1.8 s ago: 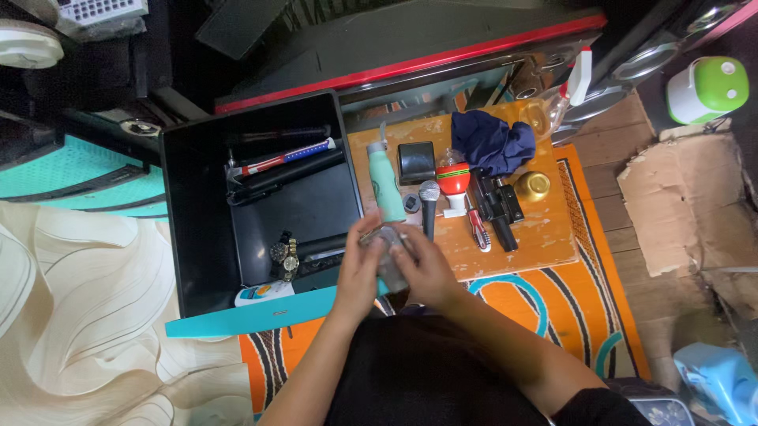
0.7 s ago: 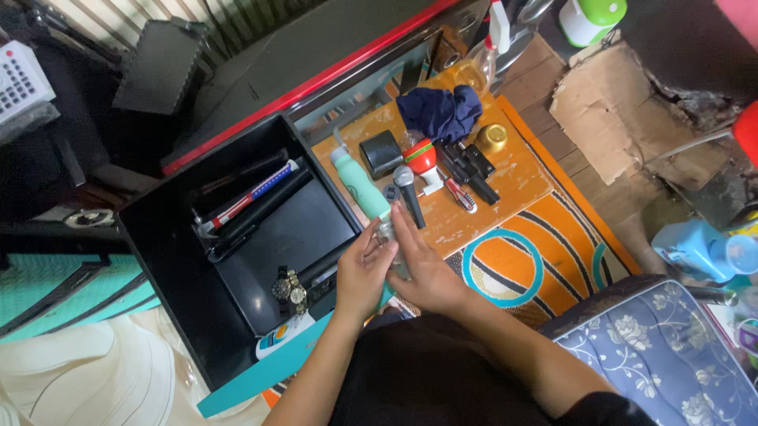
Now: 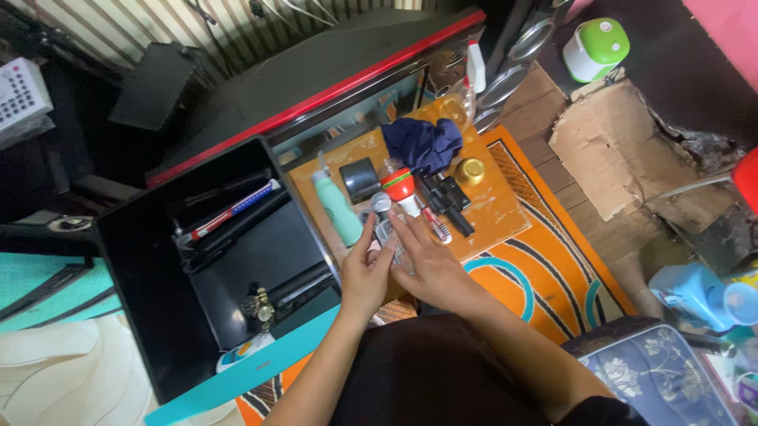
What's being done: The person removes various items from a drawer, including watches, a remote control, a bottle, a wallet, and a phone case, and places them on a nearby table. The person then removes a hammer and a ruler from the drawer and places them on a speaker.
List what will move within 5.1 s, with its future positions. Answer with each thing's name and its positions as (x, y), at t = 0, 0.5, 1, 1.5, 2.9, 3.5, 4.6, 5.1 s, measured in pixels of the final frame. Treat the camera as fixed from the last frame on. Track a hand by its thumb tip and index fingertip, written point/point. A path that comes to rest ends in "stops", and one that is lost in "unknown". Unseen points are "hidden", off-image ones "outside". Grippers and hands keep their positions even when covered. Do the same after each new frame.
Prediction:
small clear plastic box: (390, 240) (456, 192) (498, 143) (482, 146) (481, 138) (425, 150) (475, 145) (492, 125)
left hand: (394, 244)/(375, 213) (449, 210)/(430, 192) (439, 190)/(415, 169) (416, 195)/(391, 176) (346, 216)/(322, 202) (205, 264)/(174, 247) (344, 179)/(311, 151) (340, 177)/(305, 151)
right hand: (394, 271)/(391, 210) (445, 225)/(453, 182) (492, 157)/(492, 141) (477, 155)/(474, 144) (473, 134)/(480, 119) (335, 203)/(339, 171) (463, 148)/(465, 150) (489, 137)/(482, 126)

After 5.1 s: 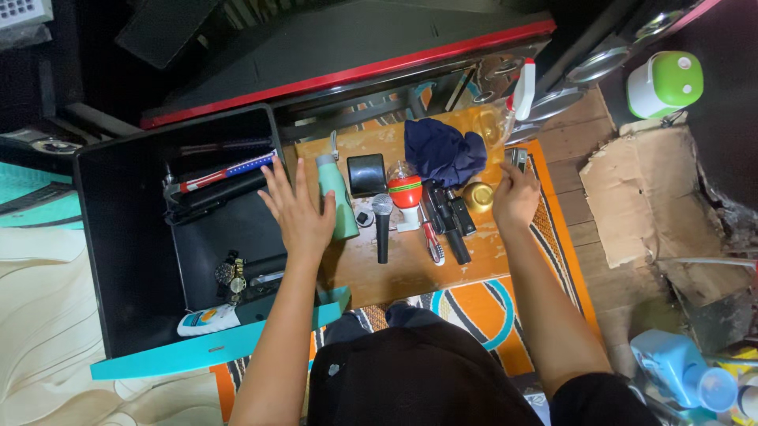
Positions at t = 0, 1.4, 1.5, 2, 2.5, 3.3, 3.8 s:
small clear plastic box: (516, 161) (409, 163) (391, 170) (408, 168) stops
black wristwatch: (224, 273) (224, 273) (221, 274) (206, 278) (219, 276) (190, 282) (253, 302)
left hand: (332, 193)/(299, 159) (256, 209)/(220, 185) (208, 221)/(165, 198) (108, 250)/(59, 223) (103, 255)/(63, 228) (190, 287)/(205, 265) (253, 306)/(258, 276)
right hand: (507, 178)/(503, 165) (383, 172)/(380, 158) (348, 180)/(343, 164) (211, 279)/(199, 260) (220, 272)/(219, 262) (170, 286)/(167, 257) (232, 343)/(219, 292)

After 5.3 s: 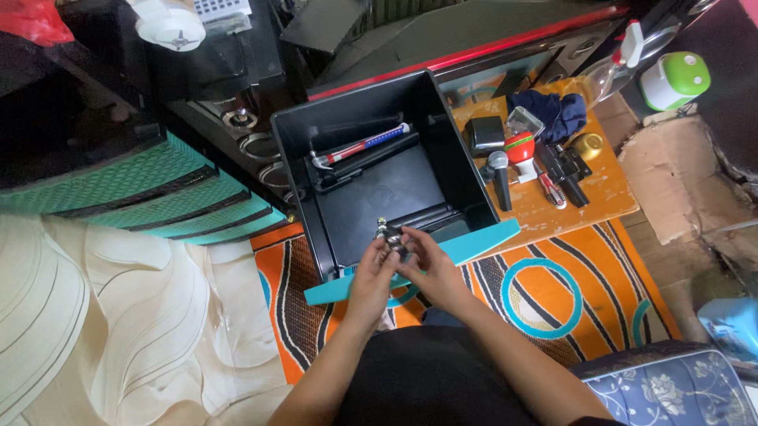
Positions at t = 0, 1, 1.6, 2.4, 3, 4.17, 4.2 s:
black wristwatch: (393, 239) (374, 239) (365, 247) (384, 241) (382, 254) (403, 227) (406, 225)
left hand: (395, 257)/(398, 239) (381, 247)/(384, 238) (365, 235)/(377, 224) (369, 238)/(386, 229) (371, 237)/(375, 232) (391, 236)/(389, 219) (399, 238)/(396, 219)
right hand: (399, 271)/(402, 230) (393, 257)/(394, 246) (364, 299)/(368, 237) (395, 254)/(387, 254) (392, 276)/(392, 260) (409, 253)/(411, 247) (411, 250)/(414, 241)

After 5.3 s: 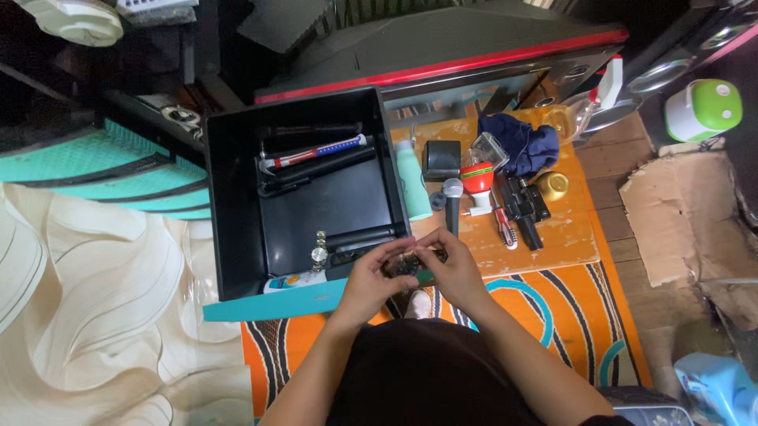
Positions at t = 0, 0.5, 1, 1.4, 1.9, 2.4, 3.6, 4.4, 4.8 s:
black wristwatch: (404, 263) (424, 260) (456, 260) (465, 244) (432, 238) (431, 235) hidden hidden hidden
gold and silver wristwatch: (319, 253) (319, 253) (319, 253) (319, 253) (319, 253) (319, 253) (310, 252) (270, 223) (270, 243)
left hand: (412, 277)/(410, 243) (418, 264)/(416, 238) (454, 240)/(454, 222) (420, 223)/(409, 206) (378, 243)/(363, 225) (309, 253)/(290, 237) (224, 226)/(193, 203) (222, 226)/(193, 202) (268, 252)/(263, 220)
right hand: (418, 251)/(420, 249) (447, 261)/(438, 244) (458, 253)/(453, 243) (467, 237)/(467, 229) (432, 228)/(437, 222) (431, 230)/(437, 215) (307, 262)/(311, 248) (276, 227)/(270, 217) (282, 240)/(271, 222)

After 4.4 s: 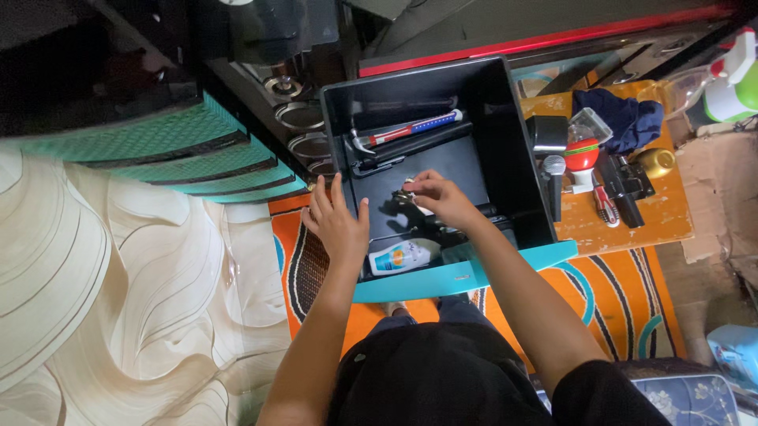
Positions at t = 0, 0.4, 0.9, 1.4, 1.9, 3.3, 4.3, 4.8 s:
gold and silver wristwatch: (405, 198) (441, 215) (514, 205) (549, 220) (536, 225) (536, 238) (590, 223) (600, 215)
left hand: (365, 201)/(337, 176) (440, 225)/(429, 192) (526, 224)/(513, 192) (565, 230)/(546, 199) (544, 233)/(527, 208) (548, 244)/(539, 219) (610, 241)/(602, 208) (639, 239)/(621, 199)
right hand: (414, 202)/(404, 191) (466, 211)/(453, 193) (531, 245)/(529, 204) (585, 251)/(575, 200) (588, 248)/(577, 199) (554, 263)/(566, 210) (627, 232)/(626, 195) (629, 215)/(632, 181)

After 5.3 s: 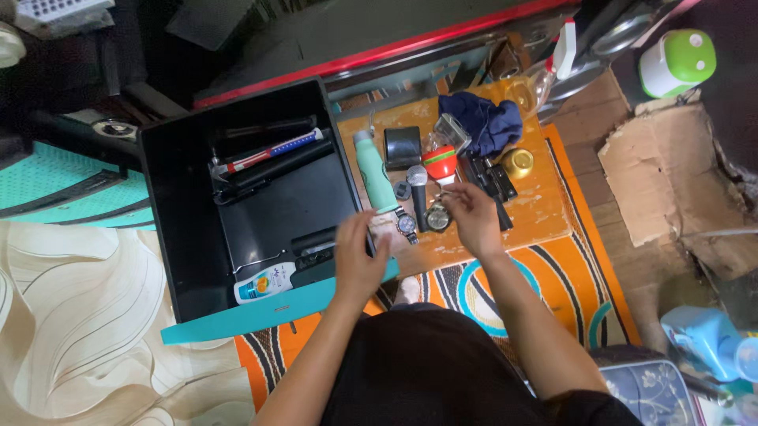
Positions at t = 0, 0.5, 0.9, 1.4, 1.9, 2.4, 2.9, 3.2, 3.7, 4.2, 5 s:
gold and silver wristwatch: (437, 218) (442, 225) (451, 218) (455, 214) stops
small metal wrench: (259, 260) (259, 260) (259, 260) (259, 260) (237, 258) (259, 218) (240, 200) (244, 242) (333, 242) (355, 231) (380, 259)
left hand: (388, 238)/(375, 213) (380, 233)/(357, 206) (356, 237)/(337, 217) (169, 238)/(132, 222) (155, 213)/(121, 193) (151, 214)/(119, 196) (161, 229)/(142, 203) (235, 233)/(255, 222) (334, 246)/(343, 237) (347, 226)/(343, 216) (369, 263)/(380, 259)
right hand: (447, 201)/(445, 192) (450, 210)/(446, 202) (452, 206)/(455, 201) (344, 183)/(340, 171) (236, 271)/(244, 259) (260, 240)/(258, 232) (246, 228)/(244, 220) (228, 268)/(235, 262) (327, 229)/(324, 192) (375, 245)/(377, 259) (381, 264)/(389, 260)

